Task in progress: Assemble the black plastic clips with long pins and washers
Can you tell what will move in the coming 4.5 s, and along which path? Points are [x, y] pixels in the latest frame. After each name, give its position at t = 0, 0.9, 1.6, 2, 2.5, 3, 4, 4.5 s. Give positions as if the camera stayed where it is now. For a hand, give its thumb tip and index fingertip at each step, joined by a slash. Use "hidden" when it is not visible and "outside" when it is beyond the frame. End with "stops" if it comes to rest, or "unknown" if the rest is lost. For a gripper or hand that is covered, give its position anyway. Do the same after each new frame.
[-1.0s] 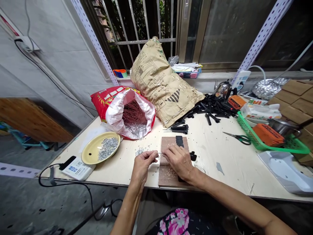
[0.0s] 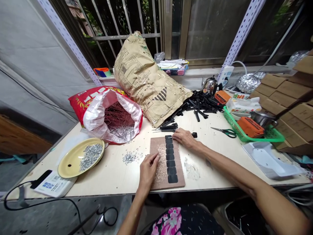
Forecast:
black plastic clip with long pin: [191, 135] hidden [209, 142] stops
black plastic clip with long pin: [168, 130] [168, 130] [168, 130] [171, 130] [172, 128] [172, 133] [175, 156] [179, 154]
left hand: [159, 157]/[159, 153] [158, 155]/[158, 152] [157, 157]/[158, 153] [130, 163]/[131, 159] [126, 163]/[127, 159] [140, 155]/[143, 154] [144, 156]/[144, 156] [149, 157]/[150, 156]

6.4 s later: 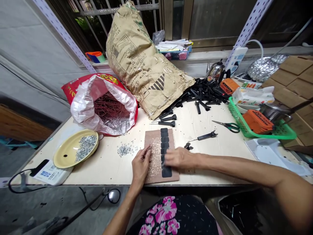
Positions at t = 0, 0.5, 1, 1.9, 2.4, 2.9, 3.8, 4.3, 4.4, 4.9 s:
black plastic clip with long pin: [185, 148] [189, 144] [220, 139] stops
black plastic clip with long pin: [167, 123] [167, 123] [167, 123] [167, 125] [168, 148] [167, 155] [174, 152] [177, 151] [176, 152] [180, 150]
left hand: [151, 151]/[150, 145] [150, 151]/[149, 145] [144, 152]/[145, 147] [134, 148]/[136, 149] [135, 150]/[138, 151] [135, 152]/[136, 151] [143, 152]/[143, 150] [146, 151]/[146, 151] [147, 151]/[146, 151] [148, 145]/[152, 146]
right hand: [167, 147]/[167, 153] [168, 151]/[169, 152] [172, 125]/[174, 127] [157, 127]/[151, 124] [156, 149]/[150, 147] [148, 154]/[141, 151] [153, 152]/[151, 151] [154, 151]/[155, 151] [153, 151]/[154, 151] [161, 147]/[160, 147]

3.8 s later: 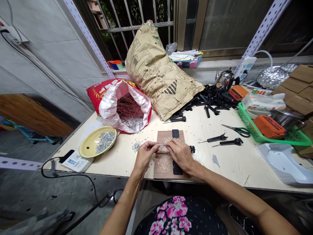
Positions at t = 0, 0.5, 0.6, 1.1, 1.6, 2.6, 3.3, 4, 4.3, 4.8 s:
black plastic clip with long pin: [187, 149] [189, 148] [189, 149] [191, 148] [197, 135] [197, 146] [214, 150] [233, 155] stops
black plastic clip with long pin: [178, 119] [178, 119] [178, 119] [178, 119] [178, 119] [178, 119] [178, 121] [187, 134] [183, 146] [183, 152]
left hand: [159, 146]/[158, 145] [162, 145]/[161, 146] [162, 146]/[161, 146] [164, 140]/[166, 142] [160, 144]/[160, 140] [163, 144]/[162, 139] [137, 151]/[137, 150] [148, 151]/[148, 151] [148, 150]/[149, 151] [154, 148]/[154, 147]
right hand: [167, 147]/[166, 146] [168, 146]/[169, 147] [167, 147]/[168, 147] [174, 144]/[173, 144] [179, 142]/[180, 146] [180, 149]/[179, 151] [171, 123]/[170, 122] [172, 132]/[167, 130] [167, 146]/[163, 144] [163, 150]/[159, 148]

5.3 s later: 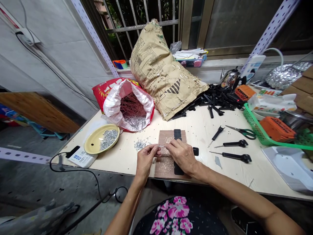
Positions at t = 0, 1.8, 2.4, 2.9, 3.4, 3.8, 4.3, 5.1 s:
black plastic clip with long pin: [190, 151] [198, 148] [198, 148] [201, 147] [212, 142] [221, 138] stops
black plastic clip with long pin: hidden hidden hidden hidden [179, 114] [181, 115] [189, 122] [176, 150]
left hand: [159, 147]/[159, 146] [166, 148]/[164, 142] [166, 147]/[164, 142] [166, 147]/[164, 142] [165, 147]/[164, 143] [143, 151]/[143, 147] [151, 147]/[153, 146] [147, 144]/[149, 144]
right hand: [169, 148]/[167, 148] [180, 147]/[181, 150] [181, 150]/[183, 154] [181, 148]/[182, 151] [199, 140]/[202, 141] [174, 120]/[172, 119] [181, 121]/[179, 120] [158, 148]/[153, 145]

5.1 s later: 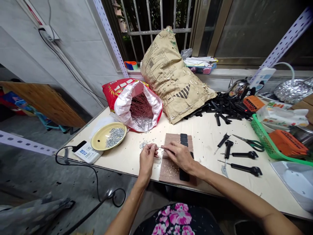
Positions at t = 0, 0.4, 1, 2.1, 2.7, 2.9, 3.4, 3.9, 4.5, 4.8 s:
black plastic clip with long pin: [186, 154] [187, 156] [192, 160] [206, 158] [215, 151] [212, 153] [217, 143] [216, 149] [215, 156] [234, 155]
left hand: [155, 145]/[156, 146] [158, 146]/[158, 146] [163, 148]/[163, 146] [178, 147]/[176, 146] [180, 147]/[177, 143] [179, 147]/[175, 141] [176, 146]/[172, 140] [174, 145]/[171, 139] stops
right hand: [166, 150]/[161, 147] [167, 151]/[162, 148] [171, 152]/[169, 151] [184, 151]/[183, 150] [191, 147]/[190, 147] [191, 151]/[191, 153] [193, 154]/[193, 158] unknown

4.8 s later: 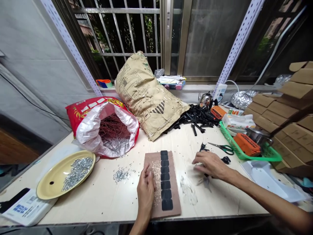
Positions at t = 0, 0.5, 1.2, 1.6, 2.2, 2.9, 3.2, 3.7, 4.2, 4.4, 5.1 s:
bunch of black plastic clips: hidden [171, 122] [165, 143] [156, 147] [153, 143] [158, 151] [157, 149] [151, 150] [141, 152] [141, 154] [120, 167]
black plastic clip: hidden hidden hidden hidden [177, 124] [179, 129] [182, 129] [168, 133] hidden hidden hidden
black plastic clip: hidden hidden hidden hidden hidden hidden hidden hidden [177, 125] [177, 124] [162, 147]
left hand: [152, 172]/[148, 165] [168, 147]/[169, 146] [170, 142]/[170, 144] [163, 143]/[164, 145] [161, 140]/[159, 140] [167, 146]/[164, 143] [166, 146]/[164, 143] [159, 147]/[157, 144] [153, 151]/[150, 150] [150, 153]/[148, 153] [130, 161]/[129, 160]
right hand: [194, 165]/[193, 165] [176, 122]/[171, 120] [170, 151]/[166, 139] [173, 131]/[174, 125] [172, 130]/[172, 134] [180, 136]/[179, 133] [172, 137]/[172, 139] [168, 136]/[167, 132] [177, 128]/[176, 126] [178, 128]/[177, 126] [133, 156]/[135, 158]

